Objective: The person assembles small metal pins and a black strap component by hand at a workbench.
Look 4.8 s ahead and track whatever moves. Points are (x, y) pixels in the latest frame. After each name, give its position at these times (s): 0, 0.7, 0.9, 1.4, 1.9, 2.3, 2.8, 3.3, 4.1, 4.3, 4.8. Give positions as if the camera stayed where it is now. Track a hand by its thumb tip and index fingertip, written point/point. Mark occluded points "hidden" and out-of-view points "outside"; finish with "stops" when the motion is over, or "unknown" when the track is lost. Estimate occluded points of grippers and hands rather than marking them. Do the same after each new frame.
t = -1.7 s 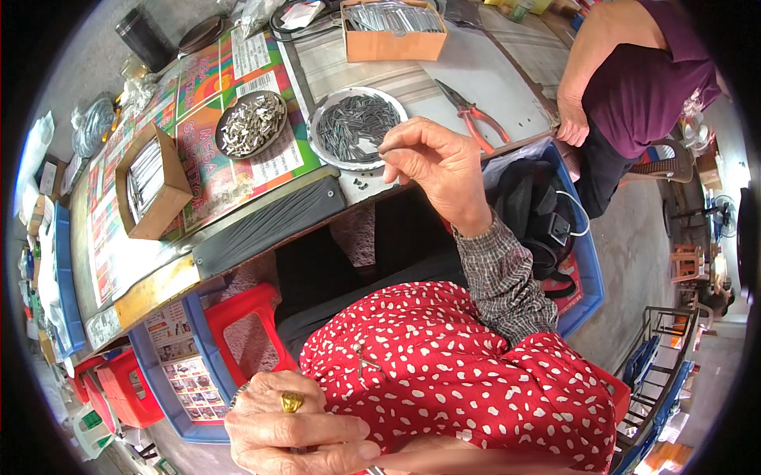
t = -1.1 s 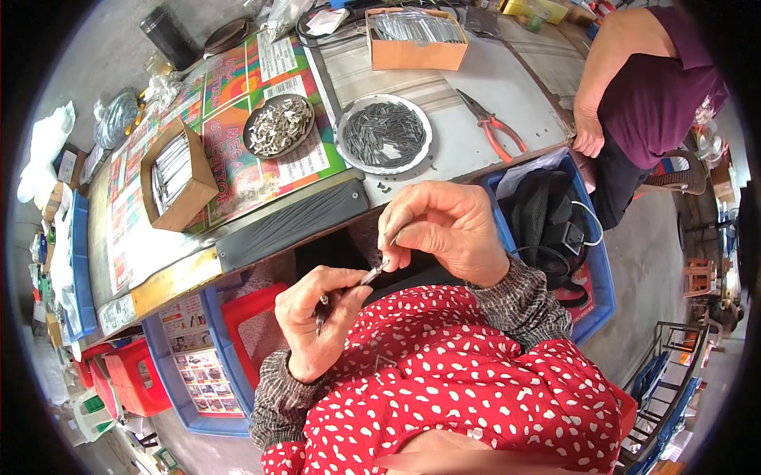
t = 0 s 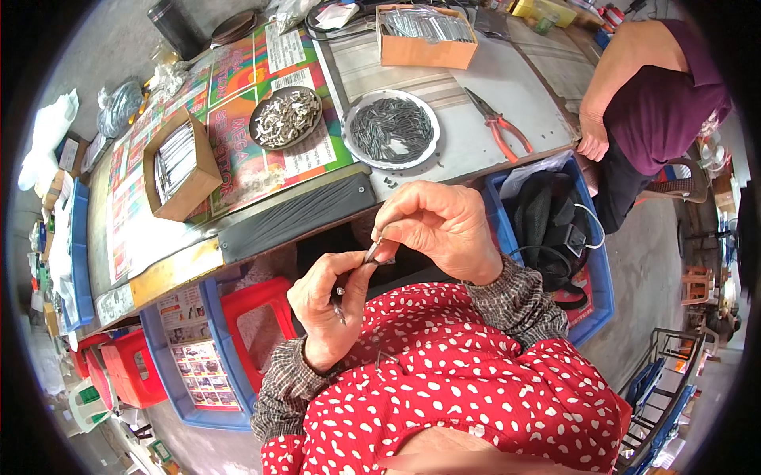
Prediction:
slim silver metal handle: (370, 254) (340, 239) (334, 239) (326, 243) (323, 242) (326, 246) (347, 247) (357, 247) stops
slim silver metal handle with pin tip: (338, 308) (310, 281) (306, 277) (298, 278) (296, 275) (296, 278) (315, 277) (321, 269) (330, 269) stops
thin dark metal pin: (379, 239) (343, 219) (341, 214) (332, 221) (329, 220) (332, 222) (356, 228) hidden hidden hidden hidden
small silver metal cap: hidden hidden hidden hidden hidden (326, 180) (358, 216) (362, 227) hidden hidden hidden
left hand: (364, 264)/(361, 258) (334, 253)/(331, 251) (335, 255)/(327, 249) (322, 258)/(318, 255) (322, 257)/(316, 252) (325, 259)/(321, 256) (346, 263)/(341, 256) (358, 262)/(353, 253) (356, 251)/(347, 247) stops
right hand: (388, 230)/(382, 227) (354, 204)/(347, 206) (330, 145)/(328, 137) (321, 132)/(316, 119) (317, 133)/(311, 121) (332, 179)/(333, 178) (359, 212)/(355, 209) (360, 225)/(358, 222) (349, 222)/(361, 220) (353, 222)/(363, 224) (356, 221)/(370, 222)

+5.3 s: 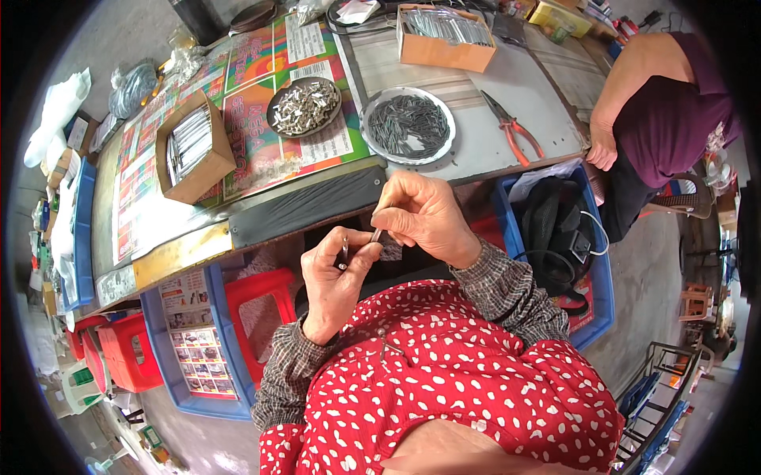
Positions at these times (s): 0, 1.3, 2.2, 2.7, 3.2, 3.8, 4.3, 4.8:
slim silver metal handle: (376, 236) (378, 238) (376, 235) (374, 227) (378, 230) (377, 234) (367, 247) (253, 279)
slim silver metal handle with pin tip: (344, 253) (340, 250) (344, 252) (342, 250) (344, 249) (343, 252) (361, 258) (272, 339)
left hand: (375, 249)/(363, 243) (377, 248)/(372, 250) (378, 244)/(373, 246) (368, 243)/(368, 244) (371, 247)/(369, 245) (376, 250)/(373, 248) (387, 253)/(384, 248) (258, 292)/(266, 291)
right hand: (372, 215)/(391, 217) (372, 217)/(393, 221) (370, 214)/(388, 218) (380, 210)/(382, 204) (387, 205)/(387, 204) (386, 212)/(383, 206) (375, 236)/(379, 234) (407, 211)/(401, 201)

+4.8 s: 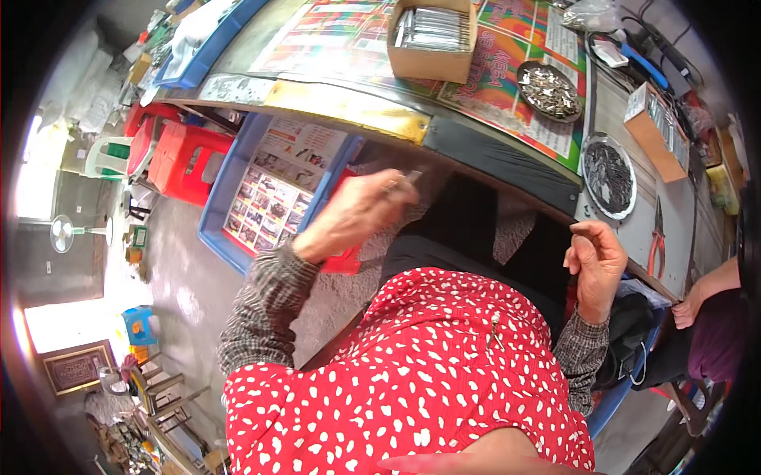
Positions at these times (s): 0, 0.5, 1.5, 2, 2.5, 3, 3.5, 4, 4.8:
slim silver metal handle: (408, 180) (279, 235) (268, 234) hidden hidden hidden hidden hidden hidden
slim silver metal handle with pin tip: (360, 241) (279, 241) hidden hidden hidden hidden hidden hidden hidden
left hand: (405, 195)/(409, 199) (277, 226)/(272, 225) (266, 232)/(261, 221) (325, 166)/(323, 159) (369, 98)/(367, 94) (402, 31)/(402, 27) (425, 33)/(431, 26) stops
right hand: (576, 235)/(575, 225) (582, 233)/(578, 228) (598, 226)/(597, 222) (606, 203)/(609, 201) (606, 191)/(608, 191) (607, 191)/(611, 191) (609, 193)/(614, 191) (610, 189)/(614, 186) (611, 192)/(612, 180)

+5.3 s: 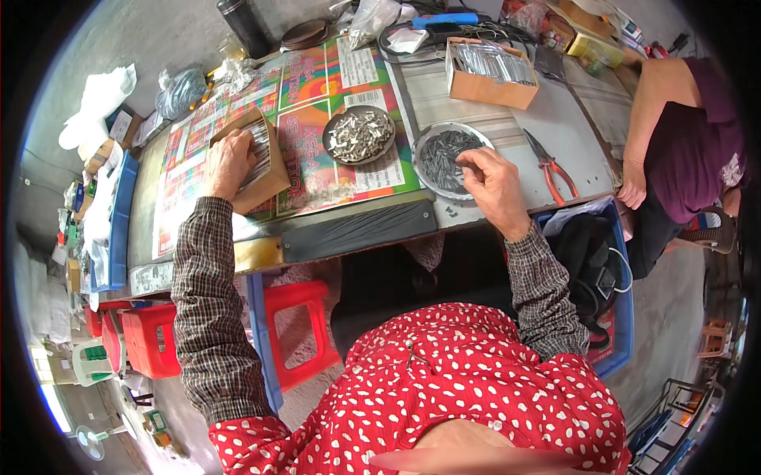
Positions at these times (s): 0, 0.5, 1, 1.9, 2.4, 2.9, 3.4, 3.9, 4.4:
slim silver metal handle: hidden hidden hidden (358, 252) (401, 257) (404, 259) (404, 259) (424, 338) (439, 431)
thin dark metal pin: (458, 164) (456, 162) (459, 174) (464, 178) (450, 197) (461, 188) (463, 189) (463, 185) (458, 185)
left hand: (245, 158)/(245, 146) (243, 151)/(242, 139) (228, 135)/(225, 126) (361, 272)/(362, 263) (398, 273)/(394, 263) (402, 273)/(396, 262) (398, 271)/(394, 260) (400, 325)/(414, 311) (440, 400)/(442, 400)
right hand: (469, 171)/(462, 160) (467, 166)/(464, 158) (467, 173)/(468, 168) (471, 179)/(469, 177) (465, 191)/(468, 192) (465, 189)/(467, 191) (465, 190)/(469, 192) (472, 187)/(469, 185) (470, 191)/(463, 185)

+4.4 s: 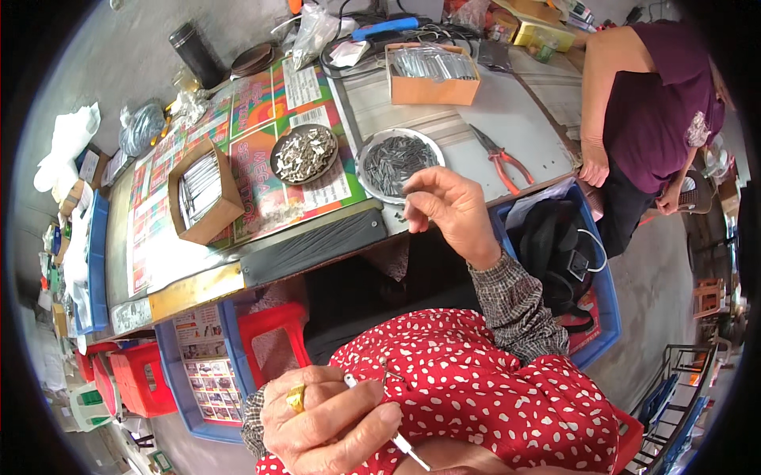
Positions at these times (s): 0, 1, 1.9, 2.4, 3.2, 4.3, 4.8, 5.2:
slim silver metal handle: (398, 439) (349, 410) (350, 410) (380, 426) (387, 285) (378, 271) (356, 261) (340, 267)
thin dark metal pin: (401, 189) (399, 210) (400, 207) (396, 216) (399, 271) (383, 257) (359, 243) (345, 247)
left hand: (399, 407)/(391, 407) (397, 447)/(387, 441) (397, 445)/(391, 442) (404, 430)/(400, 425) (380, 296)/(376, 283) (372, 279)/(367, 272) (355, 275)/(347, 269) (342, 279)/(333, 274)
right hand: (413, 194)/(406, 188) (408, 201)/(405, 198) (407, 201)/(404, 202) (405, 212)/(402, 209) (407, 254)/(398, 257) (392, 247)/(386, 244) (363, 222)/(362, 227) (333, 172)/(331, 159)

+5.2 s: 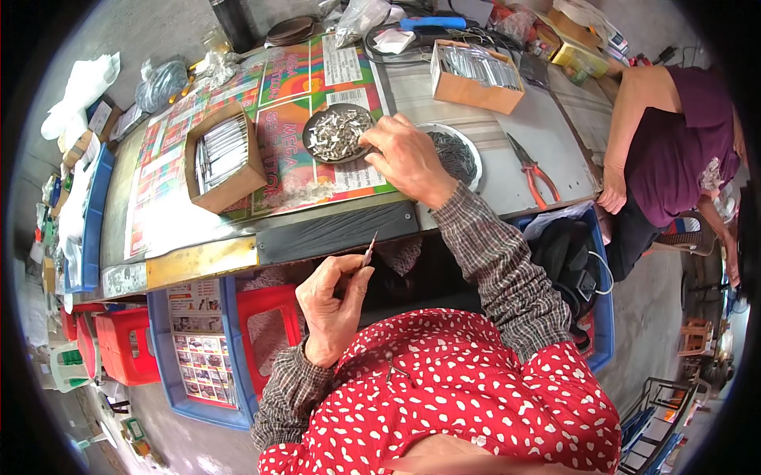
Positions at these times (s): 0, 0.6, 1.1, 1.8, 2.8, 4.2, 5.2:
slim silver metal handle: (367, 255) (361, 255) (369, 258) (398, 266) (405, 275) stops
thin dark metal pin: (376, 236) (368, 238) (377, 238) (409, 251) hidden hidden hidden
small silver metal cap: hidden hidden (389, 201) (420, 242) (410, 270) hidden hidden
left hand: (367, 269)/(360, 262) (360, 270)/(355, 263) (367, 271)/(364, 263) (394, 280)/(389, 270) (404, 284)/(401, 276) (403, 282)/(397, 274) (406, 275)/(395, 272)
right hand: (368, 157)/(367, 144) (362, 157)/(364, 142) (395, 199)/(397, 191) (424, 245)/(418, 235) (408, 266)/(410, 261) (405, 257)/(418, 257) (399, 257)/(414, 257)

